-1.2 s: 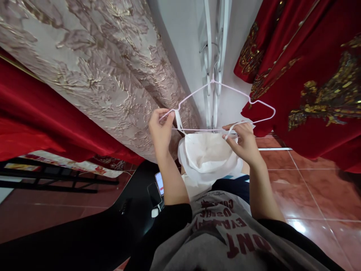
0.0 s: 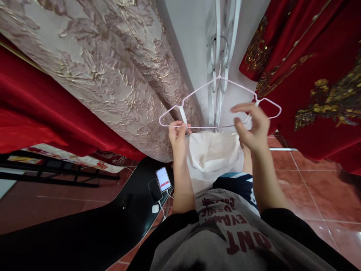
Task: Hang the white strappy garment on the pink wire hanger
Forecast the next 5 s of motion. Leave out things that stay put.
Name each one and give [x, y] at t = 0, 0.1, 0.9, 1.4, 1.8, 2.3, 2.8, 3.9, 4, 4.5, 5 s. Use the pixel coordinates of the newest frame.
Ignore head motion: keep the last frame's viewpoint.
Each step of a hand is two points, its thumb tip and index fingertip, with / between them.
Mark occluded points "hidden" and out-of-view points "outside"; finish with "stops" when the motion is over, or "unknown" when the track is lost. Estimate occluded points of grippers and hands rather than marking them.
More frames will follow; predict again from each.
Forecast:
white strappy garment: [214, 156] [213, 156] [210, 155] [212, 155] [213, 156] [213, 157] [224, 158] [209, 158] [210, 158] [213, 156] [223, 154]
left hand: [185, 123]/[181, 125] [187, 124]/[182, 125] [152, 122]/[157, 114] [180, 123]/[184, 128] [178, 122]/[181, 129] [177, 121]/[180, 131] [179, 120]/[182, 130] [173, 110]/[177, 110] [178, 107]/[181, 111] [180, 120]/[178, 121] [181, 123]/[180, 127]
right hand: [233, 119]/[229, 113] [219, 131]/[213, 127] [220, 134]/[214, 129] [240, 128]/[240, 124] [240, 127]/[241, 129] [256, 110]/[258, 103] [286, 119]/[279, 121] [229, 127]/[227, 129] [228, 128]/[227, 130] [226, 129]/[225, 130] [269, 117]/[280, 108]

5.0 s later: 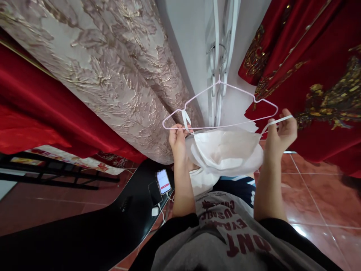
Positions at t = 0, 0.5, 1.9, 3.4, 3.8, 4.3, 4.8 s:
white strappy garment: [223, 156] [217, 157] [212, 159] [214, 158] [223, 156] [207, 159] [209, 159]
left hand: [182, 125]/[181, 129] [180, 126]/[178, 128] [189, 136]/[194, 139] [183, 124]/[186, 130] [184, 124]/[186, 131] [163, 135]/[159, 130] [184, 113]/[185, 112]
right hand: [268, 120]/[279, 111] [257, 110]/[265, 112] [222, 132]/[217, 132] [251, 108]/[250, 106] [290, 113]/[287, 111] [224, 135]/[223, 126] [224, 137]/[223, 130]

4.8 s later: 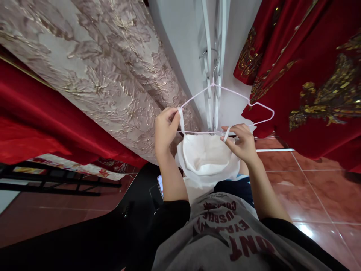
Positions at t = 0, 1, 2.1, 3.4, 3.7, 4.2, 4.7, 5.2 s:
white strappy garment: [207, 161] [215, 159] [209, 161] [212, 160] [214, 156] [215, 159] [202, 161] [209, 161]
left hand: [181, 116]/[181, 115] [182, 125]/[184, 129] [189, 138]/[194, 139] [179, 126]/[183, 134] [178, 126]/[182, 134] [182, 128]/[184, 134] [160, 125]/[157, 121] [168, 113]/[170, 119]
right hand: [221, 138]/[220, 131] [256, 125]/[264, 114] [218, 136]/[214, 133] [238, 120]/[235, 118] [265, 105]/[271, 94] [228, 130]/[224, 123] [227, 132]/[225, 121] [225, 133]/[223, 126]

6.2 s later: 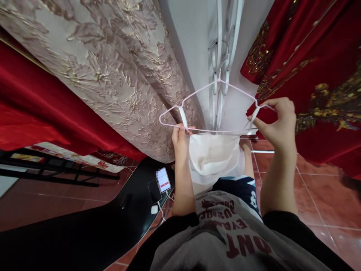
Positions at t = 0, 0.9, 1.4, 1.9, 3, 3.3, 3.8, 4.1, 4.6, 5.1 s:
pink wire hanger: [219, 108] [227, 107] [219, 107] [217, 107] [222, 108] [224, 109] [223, 108] [222, 108] [221, 108] [225, 107]
white strappy garment: [214, 158] [213, 158] [214, 155] [213, 156] [206, 160] [210, 160] [213, 158] [221, 155] [218, 157] [214, 156]
left hand: [183, 124]/[185, 128] [160, 123]/[164, 121] [176, 123]/[185, 129] [171, 122]/[180, 130] [168, 122]/[170, 118] [184, 110]/[187, 116] [187, 124]/[180, 123] [187, 123]/[180, 125] [188, 122]/[180, 125] [197, 131]/[195, 129]
right hand: [249, 115]/[259, 109] [229, 134]/[224, 130] [242, 126]/[249, 113] [259, 106]/[263, 97] [226, 135]/[229, 128] [225, 136]/[230, 129] [223, 134]/[226, 128] [268, 119]/[282, 112] [251, 108]/[256, 104] [218, 134]/[213, 128]

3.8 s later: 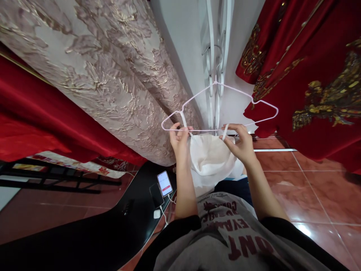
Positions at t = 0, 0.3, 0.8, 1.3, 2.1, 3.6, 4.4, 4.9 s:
white strappy garment: [212, 160] [219, 156] [217, 158] [213, 157] [206, 159] [213, 159] stops
left hand: [184, 127]/[178, 126] [184, 126]/[178, 128] [185, 125]/[178, 129] [194, 134]/[192, 131] [176, 131]/[180, 131] [182, 129]/[184, 133] [181, 115]/[186, 117] [179, 126]/[181, 130]
right hand: [221, 135]/[223, 129] [263, 118]/[277, 110] [246, 109]/[250, 104] [215, 136]/[210, 129] [214, 140]/[207, 132] [225, 132]/[225, 127] [221, 138]/[220, 133] [219, 138]/[217, 132]

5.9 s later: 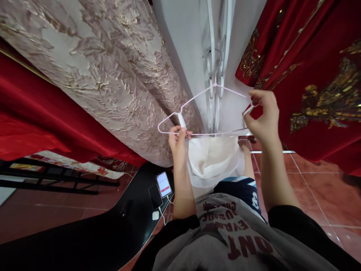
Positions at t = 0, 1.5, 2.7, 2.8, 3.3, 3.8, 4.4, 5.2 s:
white strappy garment: [214, 160] [210, 159] [220, 154] [224, 156] [207, 161] [207, 162] [212, 161] [221, 156]
left hand: [185, 126]/[181, 129] [178, 131]/[178, 131] [176, 130]/[171, 132] [177, 130]/[173, 132] [164, 137]/[152, 135] [164, 120]/[149, 112] [184, 113]/[181, 113] [185, 123]/[181, 125]
right hand: [242, 110]/[245, 99] [231, 135]/[231, 126] [290, 105]/[295, 100] [292, 111]/[292, 107] [225, 133]/[224, 122] [224, 138]/[225, 125] [225, 137]/[225, 127] [259, 117]/[267, 107]

